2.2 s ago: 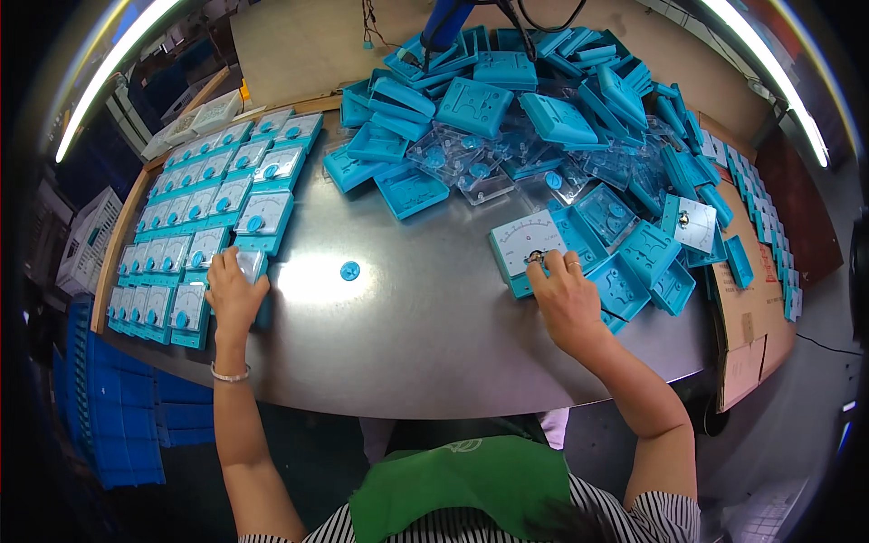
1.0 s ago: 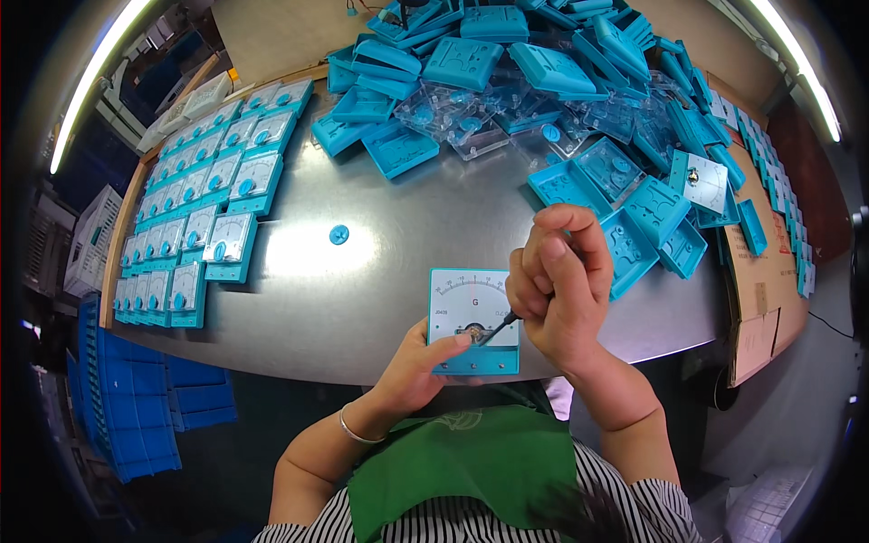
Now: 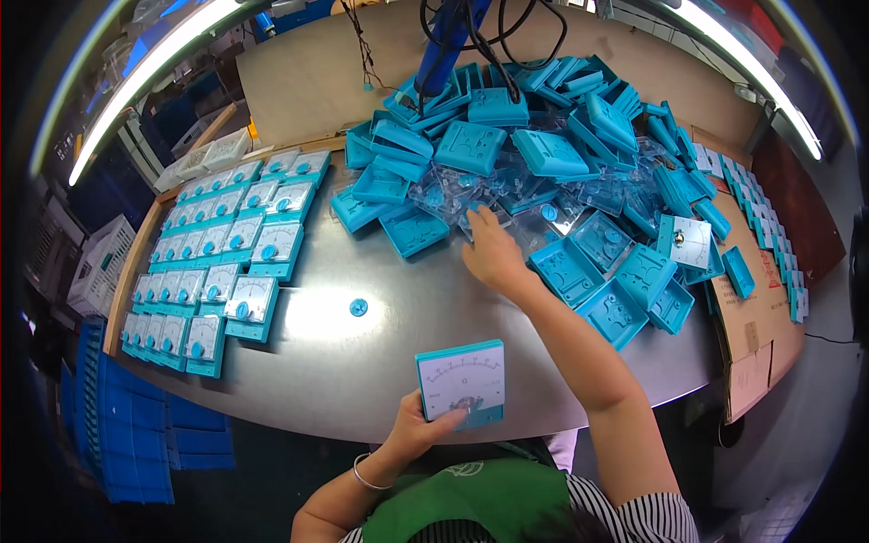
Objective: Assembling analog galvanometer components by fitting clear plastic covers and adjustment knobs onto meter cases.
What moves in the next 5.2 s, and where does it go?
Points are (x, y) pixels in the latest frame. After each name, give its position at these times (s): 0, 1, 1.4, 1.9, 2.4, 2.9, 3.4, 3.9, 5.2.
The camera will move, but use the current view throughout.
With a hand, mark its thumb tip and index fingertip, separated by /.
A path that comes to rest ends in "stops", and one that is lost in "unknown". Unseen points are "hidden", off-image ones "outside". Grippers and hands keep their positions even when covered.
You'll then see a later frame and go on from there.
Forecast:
teal galvanometer with white dial: (462, 386) (413, 365) (409, 368) (475, 390) (483, 395) (481, 398) (480, 405) (493, 417) (498, 385)
clear cover with teal knob: (485, 220) (483, 349) (479, 348) (469, 369) (480, 377) (478, 381) (480, 395) (495, 407) (479, 384)
small dark screwdriver: hidden hidden hidden hidden (528, 375) (524, 390) (538, 396) hidden hidden
left hand: (458, 414)/(458, 390) (412, 387)/(412, 367) (406, 387)/(408, 369) (421, 379)/(465, 375) (426, 383)/(475, 383) (428, 387)/(476, 386) (463, 432)/(476, 402) (473, 439)/(488, 420) (516, 418)/(460, 335)
right hand: (468, 236)/(471, 222) (495, 380)/(489, 336) (495, 382)/(490, 341) (496, 399)/(487, 357) (503, 410)/(493, 368) (500, 417)/(489, 377) (509, 410)/(505, 391) (496, 445)/(490, 433) (511, 435)/(529, 421)

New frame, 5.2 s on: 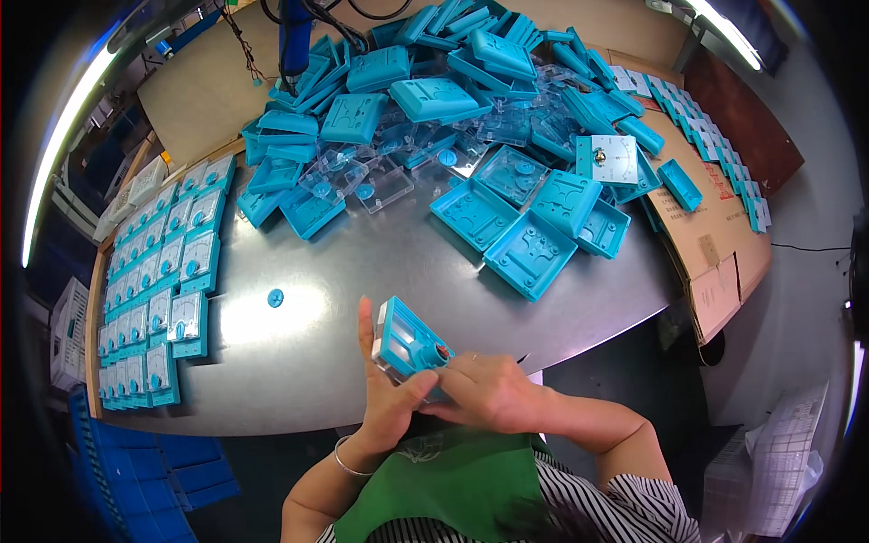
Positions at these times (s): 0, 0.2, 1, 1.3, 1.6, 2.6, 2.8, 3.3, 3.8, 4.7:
teal galvanometer with white dial: (411, 350) (385, 372) (331, 390) (349, 372) (360, 374) (335, 378) (344, 367) (302, 367) (189, 379) (191, 375)
clear cover with teal knob: (384, 353) (350, 370) (303, 388) (333, 372) (347, 380) (319, 383) (332, 373) (299, 357) (187, 370) (183, 366)
teal plastic back case: (531, 255) (531, 255) (417, 338) (403, 362) (399, 374) (357, 375) (360, 360) (326, 374) (207, 382) hidden
left hand: (433, 384)/(368, 305) (384, 390)/(354, 314) (326, 420)/(307, 340) (371, 418)/(327, 324) (394, 423)/(342, 328) (373, 422)/(312, 333) (385, 410)/(316, 327) (337, 401)/(311, 361) (217, 398)/(193, 372) (220, 347)/(201, 312)
right hand: (442, 401)/(455, 383) (533, 319)/(527, 301) (444, 371)/(424, 315) (439, 418)/(417, 333) (428, 430)/(410, 346) (385, 430)/(368, 343) (393, 417)/(376, 338) (431, 350)/(422, 333) (402, 370)/(388, 360) (208, 186)/(217, 163)

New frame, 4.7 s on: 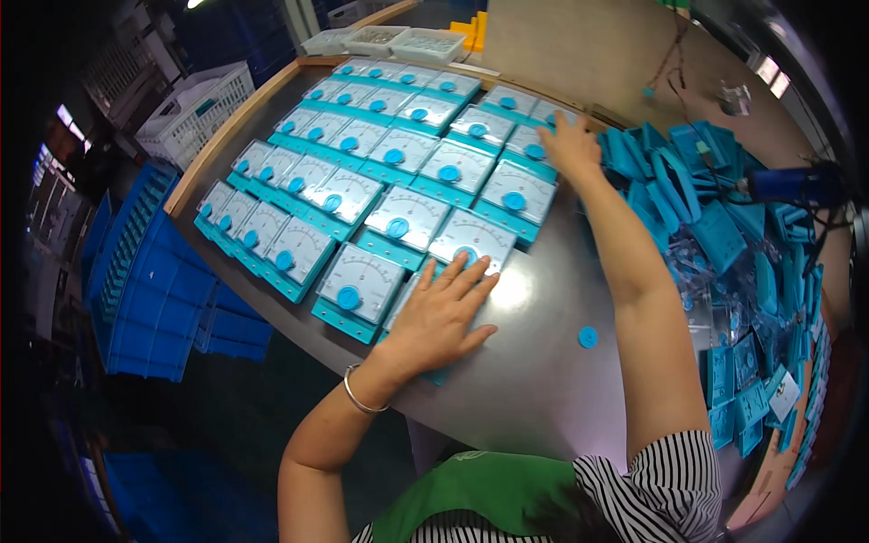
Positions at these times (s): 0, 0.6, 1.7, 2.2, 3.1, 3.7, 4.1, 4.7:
teal galvanometer with white dial: (418, 326) (404, 314) (400, 316) (392, 306) (390, 306) (389, 287) stops
clear cover with teal knob: (411, 307) hidden (391, 299) hidden hidden (394, 279) (383, 281) (393, 285)
small dark screwdriver: hidden hidden (555, 284) (558, 255) (531, 194) (515, 165) (551, 240) (484, 246)
covered teal galvanometer with knob: (470, 251) (449, 247) (449, 250) (438, 242) (437, 241) (419, 226) (407, 228) (405, 218)
covered teal galvanometer with knob: (357, 291) (347, 289) (339, 285) (330, 281) (335, 279) (323, 256) (313, 260) (312, 250)
covered teal galvanometer with knob: (516, 198) (516, 198) (488, 196) (465, 185) (478, 188) (478, 188) (478, 188) (438, 171)
covered teal galvanometer with knob: (535, 148) (516, 147) (497, 142) (497, 142) (499, 141) (461, 118) (451, 122) (451, 122)
covered teal galvanometer with knob: (554, 118) (534, 115) (516, 109) (516, 109) (513, 109) (484, 89) (476, 94) (476, 94)
covered teal galvanometer with knob: (403, 224) (391, 222) (392, 224) (378, 217) (386, 219) (361, 197) (349, 202) (348, 195)
covered teal galvanometer with knob: (295, 255) (295, 255) (295, 253) (287, 252) (291, 249) (282, 233) (274, 241) (273, 231)
covered teal galvanometer with knob: (454, 171) (454, 171) (433, 171) (413, 163) (426, 164) (426, 164) (426, 164) (390, 154)
left hand: (491, 331)/(493, 277) (461, 320)/(477, 289) (446, 317)/(467, 284) (433, 305)/(452, 272) (434, 302)/(458, 272) (408, 269)/(427, 243) (403, 264)/(414, 245) (383, 237)/(392, 226)
right hand: (541, 133)/(559, 118) (525, 119)/(543, 114) (510, 221)/(510, 237) (498, 198)/(502, 202) (506, 120)/(531, 116) (470, 114)/(495, 91) (512, 191)/(506, 196) (449, 208)/(453, 189)

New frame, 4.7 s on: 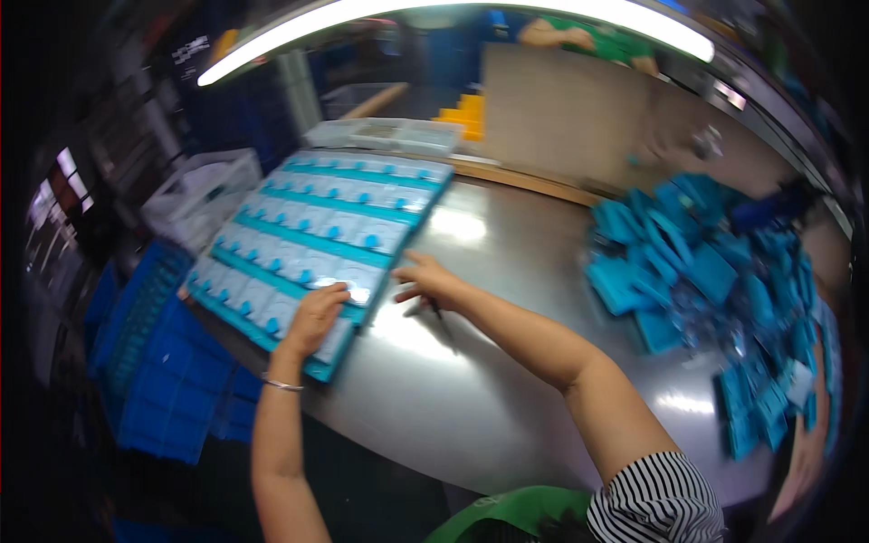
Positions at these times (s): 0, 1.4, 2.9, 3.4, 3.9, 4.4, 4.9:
teal galvanometer with white dial: (326, 346) (261, 316) stops
clear cover with teal knob: (330, 338) (263, 310) stops
small dark screwdriver: (437, 312) hidden (684, 475) (721, 396) hidden hidden hidden
teal galvanometer with white dial: (796, 383) (823, 370) (635, 479) (583, 396) (571, 398) (570, 418) (626, 471)
clear cover with teal knob: hidden (671, 324) (671, 324) (671, 339) (652, 453) (657, 454) (643, 450)
covered teal galvanometer with knob: (356, 288) (303, 271) stops
covered teal galvanometer with knob: (379, 240) (347, 232) stops
left hand: (339, 307)/(347, 297) (645, 511)/(672, 493) (636, 502)/(635, 489) (591, 415)/(591, 401) (585, 422)/(582, 406) (585, 442)/(581, 424) (593, 446)/(629, 454)
right hand: (394, 275)/(405, 261) (823, 381)/(824, 377) (723, 384)/(708, 378) (671, 370)/(674, 361) (644, 472)/(644, 444) (654, 490)/(669, 445) (653, 483)/(656, 437)

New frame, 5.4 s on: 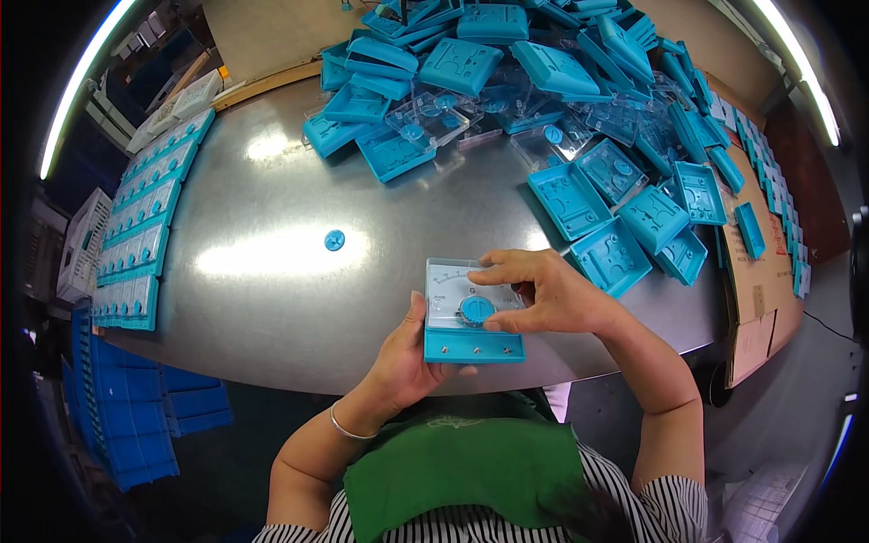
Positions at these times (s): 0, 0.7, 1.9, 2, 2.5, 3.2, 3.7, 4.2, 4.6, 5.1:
small dark screwdriver: hidden hidden hidden hidden (579, 343) (547, 348) (522, 352) hidden hidden hidden
teal galvanometer with white dial: (474, 314) (466, 321) (489, 351) (484, 339) (477, 309) (430, 336) (424, 323) (413, 320) (225, 230) (225, 211)
clear cover with teal knob: (468, 292) (468, 306) (490, 338) (483, 326) (451, 305) (394, 318) (406, 328) (390, 328) (222, 215) (223, 202)
teal plastic back case: (610, 259) (610, 259) (610, 259) (610, 259) (610, 259) (509, 298) (465, 328) (436, 323) (237, 239) (236, 216)
left hand: (408, 294)/(466, 300) (439, 327)/(474, 317) (462, 380)/(484, 352) (456, 372)/(478, 345) (489, 357)/(413, 251) (410, 368)/(402, 258) (448, 386)/(397, 262) (448, 384)/(386, 261) (230, 229)/(214, 188) (319, 268)/(312, 246)
right hand: (494, 331)/(475, 279) (496, 355)/(480, 296) (490, 370)/(479, 353) (499, 364)/(486, 347) (491, 376)/(512, 356) (519, 289)/(510, 251) (487, 399)/(489, 298) (447, 389)/(463, 297) (686, 191)/(683, 181) (732, 153)/(732, 145)

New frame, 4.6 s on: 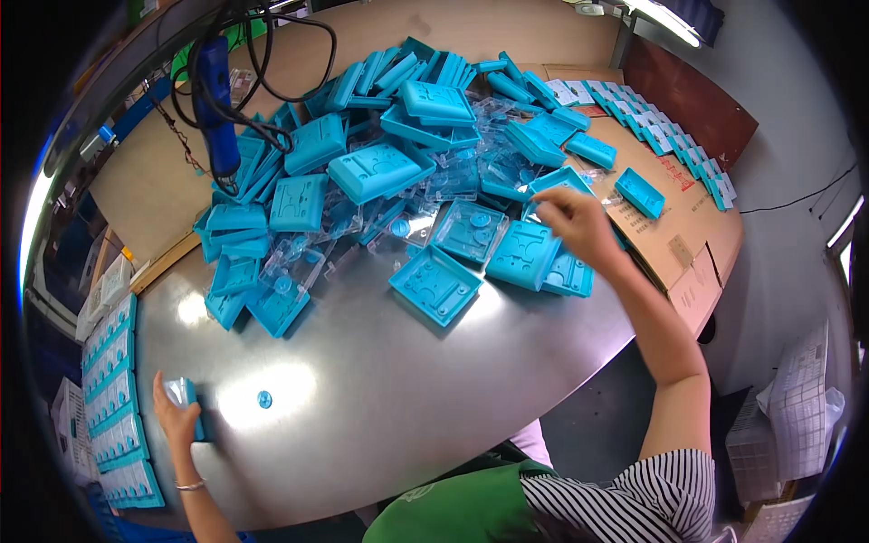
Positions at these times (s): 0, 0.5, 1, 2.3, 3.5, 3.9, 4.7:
small dark screwdriver: hidden hidden hidden hidden (602, 131) (606, 124) (586, 224)
teal plastic back case: (197, 411) (186, 397) stops
teal galvanometer with white dial: (561, 92) (561, 92) (561, 92) (581, 102) (564, 97) (577, 92) (506, 244)
teal galvanometer with white dial: (580, 92) (580, 92) (580, 92) (580, 92) (580, 92) (583, 92) (481, 217)
left hand: (188, 405)/(161, 373) (266, 421)/(252, 406) (469, 414)/(466, 389) (463, 425)/(457, 395) (464, 424)/(460, 392) (466, 420)/(465, 386) (475, 400)/(473, 373)
right hand: (542, 214)/(535, 206) (594, 132)/(591, 124) (585, 114)/(585, 108) (594, 92)/(595, 93) (585, 95)/(580, 105) (586, 92)/(591, 86) (536, 228)/(528, 219)

